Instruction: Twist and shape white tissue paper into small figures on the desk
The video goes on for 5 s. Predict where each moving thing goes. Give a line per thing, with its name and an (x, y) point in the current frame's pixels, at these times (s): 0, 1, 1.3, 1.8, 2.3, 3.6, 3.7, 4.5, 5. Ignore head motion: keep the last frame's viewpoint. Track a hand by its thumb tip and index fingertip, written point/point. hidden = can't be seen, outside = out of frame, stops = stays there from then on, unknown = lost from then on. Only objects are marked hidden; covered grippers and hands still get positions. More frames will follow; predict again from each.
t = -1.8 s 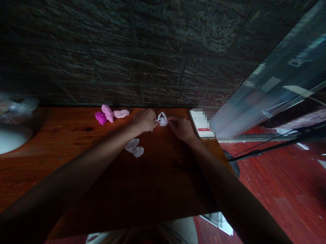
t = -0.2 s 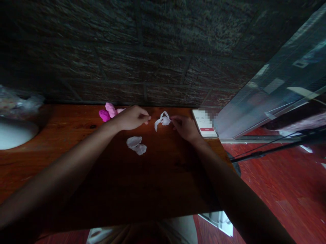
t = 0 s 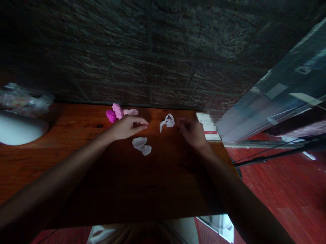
small white tissue strip: (140, 142) (147, 137) (148, 143) (145, 147) (156, 138) (148, 145) (149, 145) (150, 142) (152, 142)
left hand: (146, 126)/(149, 125) (148, 144)/(146, 140) (148, 150)/(146, 146) (138, 153)/(135, 152) (140, 143)/(143, 141) (145, 145)/(149, 143) (146, 145)/(149, 142) (148, 145)/(149, 149) (147, 145)/(148, 149)
right hand: (178, 122)/(174, 121) (149, 142)/(147, 136) (145, 147)/(143, 144) (144, 146)/(143, 145) (150, 141)/(150, 135) (145, 144)/(147, 141) (145, 144)/(147, 142) (150, 144)/(146, 142) (150, 144)/(145, 143)

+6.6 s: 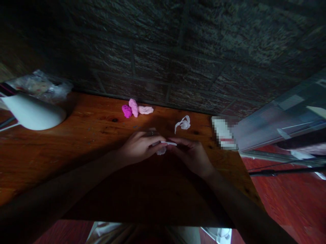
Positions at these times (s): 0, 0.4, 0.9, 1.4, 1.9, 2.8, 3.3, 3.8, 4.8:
right hand: (168, 149)/(164, 141) (169, 147)/(165, 150) (170, 146)/(164, 146) (168, 147)/(165, 146) (169, 147)/(164, 146) (169, 147)/(165, 141) (171, 145)/(169, 139) (170, 146)/(167, 145) (172, 143)/(168, 142)

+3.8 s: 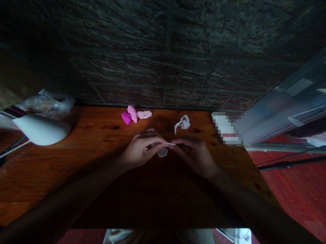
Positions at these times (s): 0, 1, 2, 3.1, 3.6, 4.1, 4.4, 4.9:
small white tissue strip: (170, 144) (167, 143) (168, 138) (209, 119) (193, 124) stops
left hand: (166, 144)/(167, 146) (166, 142)/(167, 147) (166, 141)/(164, 145) (178, 121)/(177, 111) (184, 121)/(189, 113) (184, 122)/(186, 113) stops
right hand: (170, 147)/(167, 146) (171, 144)/(168, 143) (173, 140)/(170, 139) (202, 120)/(200, 122) (195, 124)/(191, 124) (192, 126)/(189, 125) stops

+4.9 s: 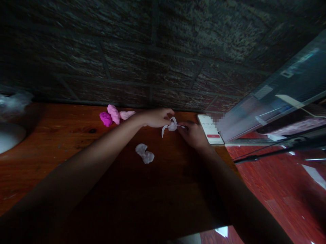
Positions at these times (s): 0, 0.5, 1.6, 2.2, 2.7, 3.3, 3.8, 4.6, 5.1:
left hand: (171, 123)/(174, 115) (172, 124)/(175, 116) (170, 123)/(173, 116) (172, 124)/(174, 119) (170, 123)/(174, 118) (170, 124)/(174, 120) (172, 125)/(175, 122) (171, 125)/(176, 123) (167, 130)/(167, 126)
right hand: (179, 127)/(175, 126) (179, 128)/(175, 126) (178, 129)/(176, 127) (179, 127)/(176, 128) (179, 128)/(176, 128) (179, 127)/(176, 126) (178, 127)/(176, 124) (179, 126)/(176, 126) (186, 133)/(181, 130)

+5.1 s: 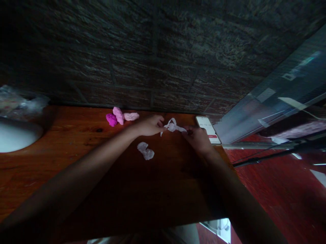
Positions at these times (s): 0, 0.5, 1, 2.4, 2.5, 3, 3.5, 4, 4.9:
left hand: (166, 130)/(167, 127) (164, 134)/(163, 136) (164, 135)/(164, 137) (143, 139)/(144, 137) (142, 139)/(144, 137) (141, 138)/(144, 136) (162, 141)/(164, 133) (145, 138)/(149, 134) (147, 160)/(151, 146)
right hand: (184, 133)/(180, 130) (184, 132)/(180, 133) (182, 131)/(180, 133) (186, 133)/(183, 135) (185, 134)/(182, 134) (186, 136)/(183, 135) (188, 135)/(183, 137) (194, 137)/(189, 140) (175, 130)/(175, 127)

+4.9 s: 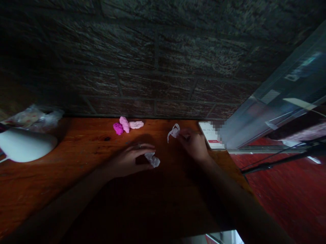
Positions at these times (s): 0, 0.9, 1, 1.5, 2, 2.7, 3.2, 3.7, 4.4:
left hand: (152, 166)/(156, 153) (153, 165)/(155, 153) (153, 166)/(155, 153) (152, 168)/(155, 153) (153, 167)/(156, 154) (170, 142)/(168, 136) (168, 142)/(169, 137) (152, 151)/(155, 142) (146, 149)/(148, 152)
right hand: (179, 136)/(179, 133) (178, 135)/(176, 130) (179, 135)/(176, 130) (190, 135)/(190, 131) (188, 136)/(184, 137) (187, 139)/(184, 140) (186, 141)/(183, 141) (184, 136)/(183, 140) (159, 165)/(152, 156)

